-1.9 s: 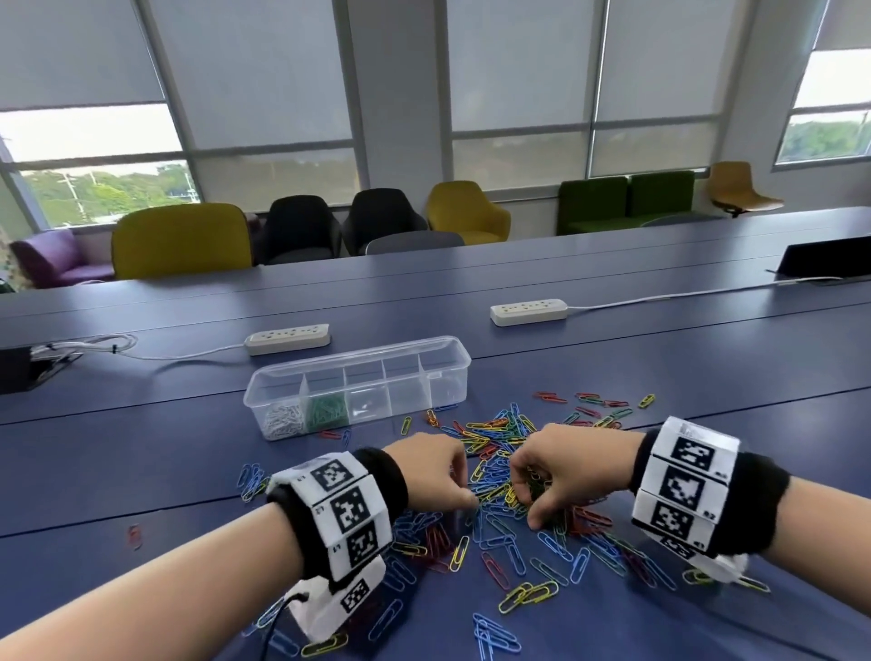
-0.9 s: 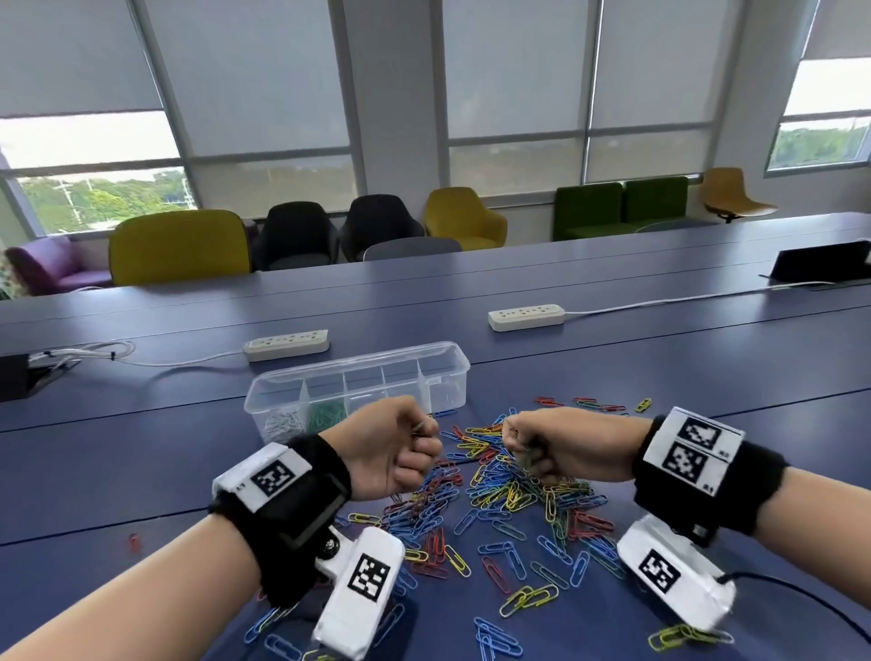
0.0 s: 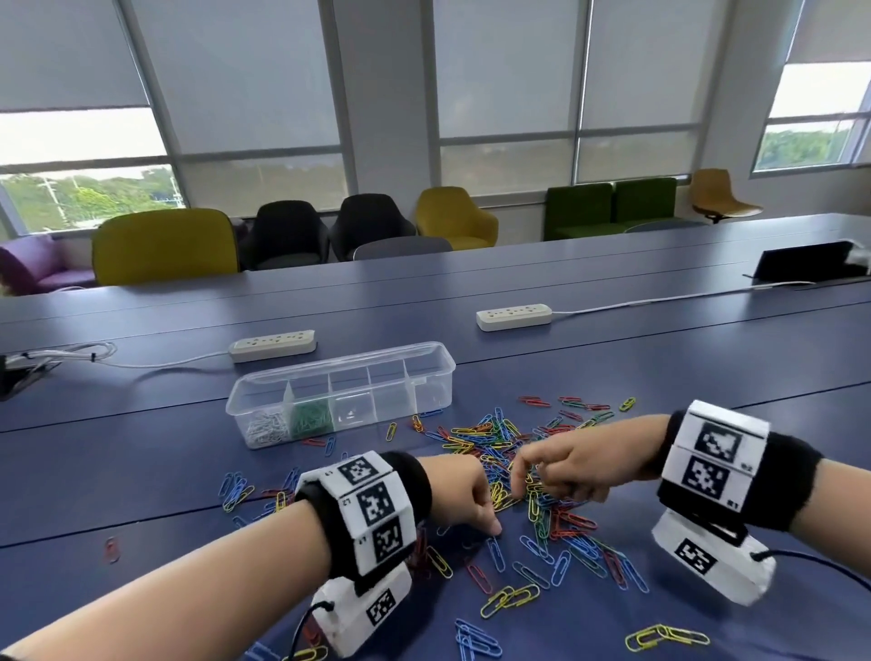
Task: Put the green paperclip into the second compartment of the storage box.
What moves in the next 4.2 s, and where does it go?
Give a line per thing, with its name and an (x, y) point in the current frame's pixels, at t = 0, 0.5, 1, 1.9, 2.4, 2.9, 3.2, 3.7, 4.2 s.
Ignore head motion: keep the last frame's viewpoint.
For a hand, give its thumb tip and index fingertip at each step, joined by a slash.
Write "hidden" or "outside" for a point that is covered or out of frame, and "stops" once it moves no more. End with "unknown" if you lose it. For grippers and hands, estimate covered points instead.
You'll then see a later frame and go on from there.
bunch of green paperclips: hidden hidden (347, 451) (281, 448) hidden hidden hidden hidden hidden
left hand: (501, 526)/(482, 522) (442, 446)/(439, 452) (357, 419)/(387, 411) (295, 398)/(277, 411) (324, 374)/(323, 375) (309, 369)/(313, 372) (410, 396)/(419, 401) (448, 531)/(484, 486) (434, 465)/(434, 449)
right hand: (541, 478)/(514, 497) (536, 514)/(536, 515) (468, 432)/(472, 431) (387, 395)/(397, 329) (389, 401)/(407, 338) (372, 400)/(396, 336) (467, 360)/(474, 363) (514, 504)/(494, 443) (507, 462)/(507, 452)

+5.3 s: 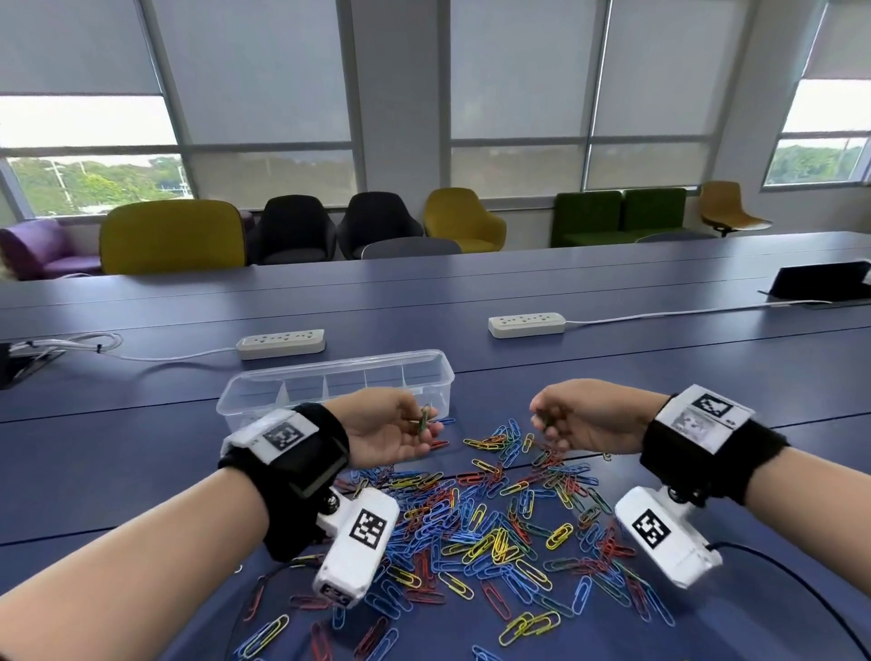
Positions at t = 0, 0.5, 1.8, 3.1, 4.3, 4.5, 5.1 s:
bunch of green paperclips: (423, 420) hidden hidden (403, 466) (416, 458) hidden hidden
left hand: (420, 421)/(431, 418) (481, 434)/(497, 427) (440, 399)/(460, 382) (402, 431)/(431, 424) (419, 428)/(425, 423) (453, 418)/(471, 416) (528, 505)/(498, 501)
right hand: (531, 407)/(534, 411) (515, 439)/(515, 433) (512, 444)/(517, 441) (385, 440)/(383, 437) (457, 399)/(457, 398) (544, 454)/(534, 452) (577, 497)/(587, 490)

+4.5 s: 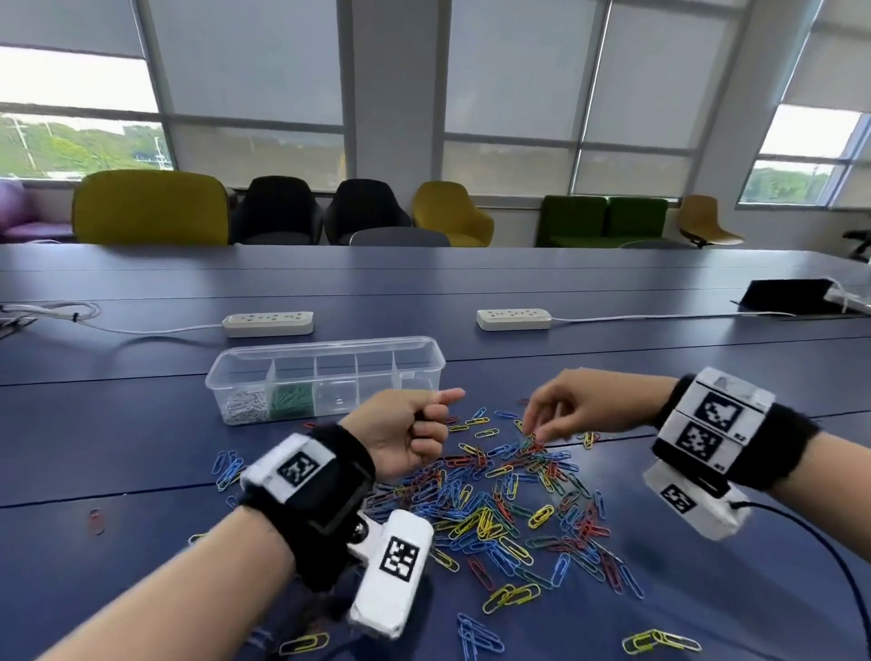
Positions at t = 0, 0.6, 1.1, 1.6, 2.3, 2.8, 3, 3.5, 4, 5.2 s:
bunch of green paperclips: hidden hidden hidden (438, 441) (407, 451) (385, 458) (377, 461) (328, 440) (273, 337) hidden
left hand: (445, 401)/(463, 399) (513, 487)/(483, 483) (495, 464)/(471, 465) (473, 427)/(463, 426) (502, 513)/(497, 515) (389, 412)/(372, 419) (388, 426)/(394, 422) (334, 413)/(328, 408) (279, 316)/(280, 319) (513, 439)/(509, 405)
right hand: (531, 439)/(521, 436) (559, 481)/(569, 474) (573, 480)/(585, 476) (570, 443)/(575, 450) (519, 513)/(539, 508) (481, 449)/(503, 451) (416, 439)/(432, 440) (358, 360)/(370, 322) (367, 392)/(386, 330) (567, 413)/(577, 392)

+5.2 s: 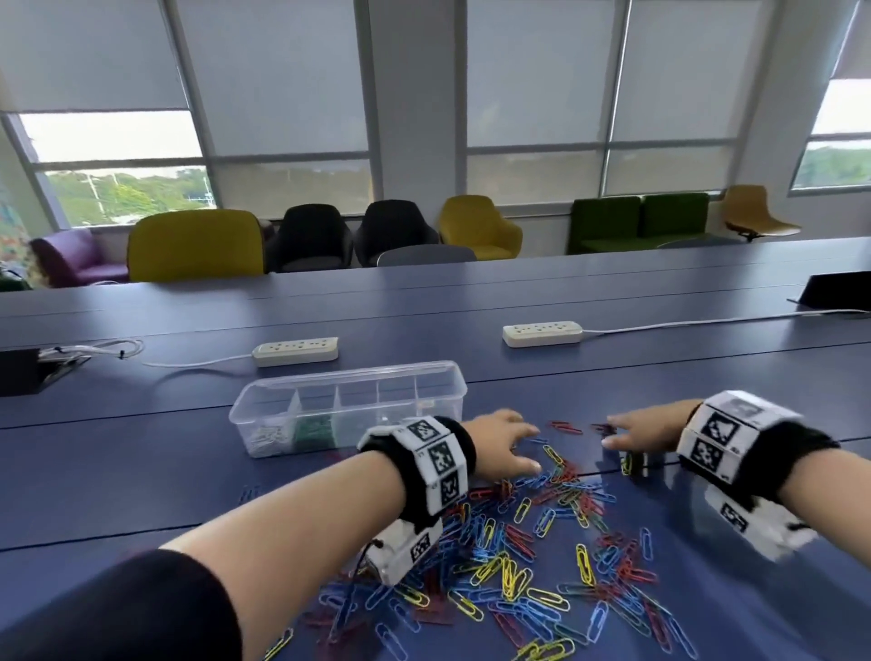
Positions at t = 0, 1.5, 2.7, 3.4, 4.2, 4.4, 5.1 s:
left hand: (541, 468)/(536, 429) (519, 487)/(512, 470) (513, 457)/(514, 455) (580, 499)/(567, 487) (541, 469)/(530, 451) (525, 458)/(529, 465) (489, 433)/(493, 443)
right hand: (601, 436)/(612, 412) (550, 468)/(565, 463) (618, 425)/(632, 435) (629, 390)/(657, 407) (630, 444)/(645, 448) (588, 420)/(606, 423) (513, 418)/(508, 444)

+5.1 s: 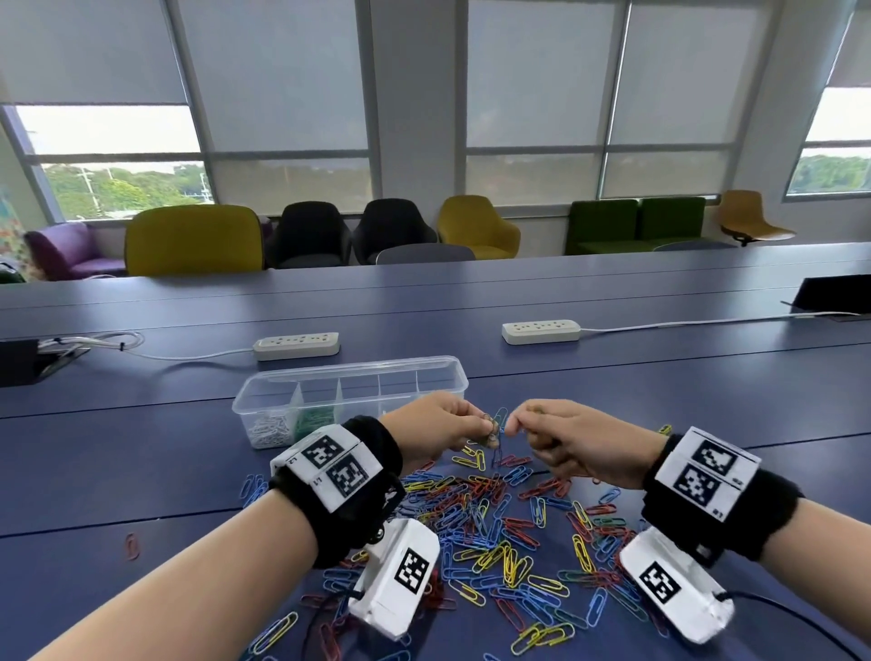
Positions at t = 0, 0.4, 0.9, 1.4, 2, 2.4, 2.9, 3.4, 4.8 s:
bunch of green paperclips: (498, 420) (494, 417) (493, 421) (493, 421) (445, 414) (386, 455) hidden hidden hidden
left hand: (491, 425)/(495, 435) (482, 420)/(484, 425) (487, 416)/(485, 418) (486, 418)/(483, 422) (423, 422)/(436, 416) (381, 425)/(395, 419) (334, 376)/(340, 366) (330, 379)/(335, 384) (498, 535)/(497, 515)
right hand: (514, 410)/(509, 435) (504, 421)/(515, 453) (500, 415)/(520, 437) (507, 393)/(504, 434) (452, 401)/(463, 425) (368, 420)/(378, 419) (414, 416)/(428, 340) (398, 401)/(429, 352) (587, 489)/(597, 483)

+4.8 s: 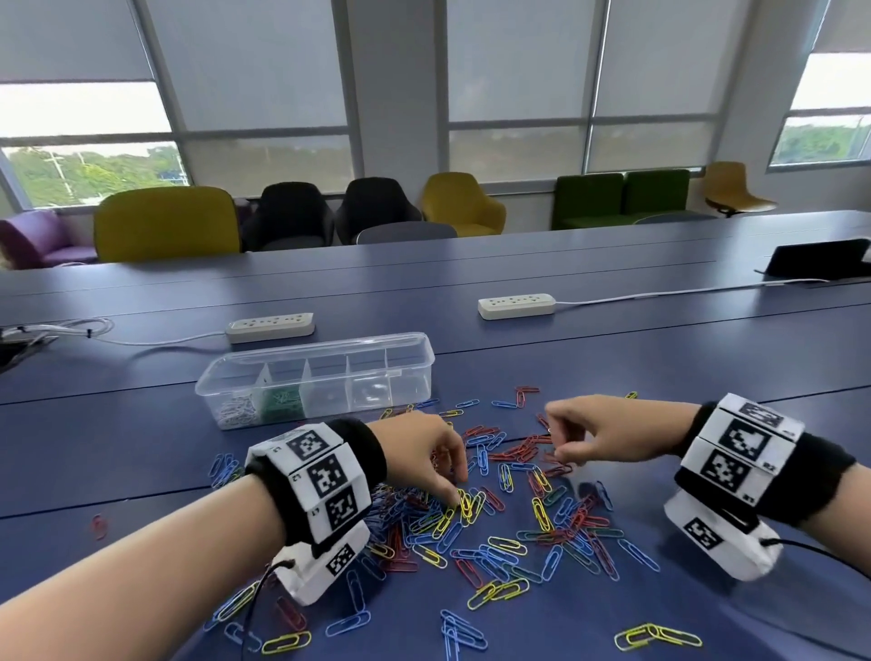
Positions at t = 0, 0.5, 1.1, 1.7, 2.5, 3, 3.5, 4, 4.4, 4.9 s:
bunch of green paperclips: hidden hidden hidden hidden hidden hidden (434, 472) (439, 462) (407, 463) (402, 463)
left hand: (462, 501)/(463, 482) (452, 488)/(443, 489) (448, 502)/(440, 491) (449, 463)/(433, 463) (561, 496)/(548, 483) (511, 440)/(501, 437) (444, 430)/(464, 438) (430, 423)/(475, 413) (427, 430)/(449, 423) (424, 430)/(432, 431)
right hand: (549, 454)/(557, 448) (532, 460)/(541, 486) (508, 495)/(510, 511) (522, 421)/(540, 432) (601, 540)/(598, 526) (593, 499)/(599, 500) (483, 426)/(487, 430) (431, 444)/(412, 439) (414, 471)/(411, 459) (421, 452)/(414, 446)

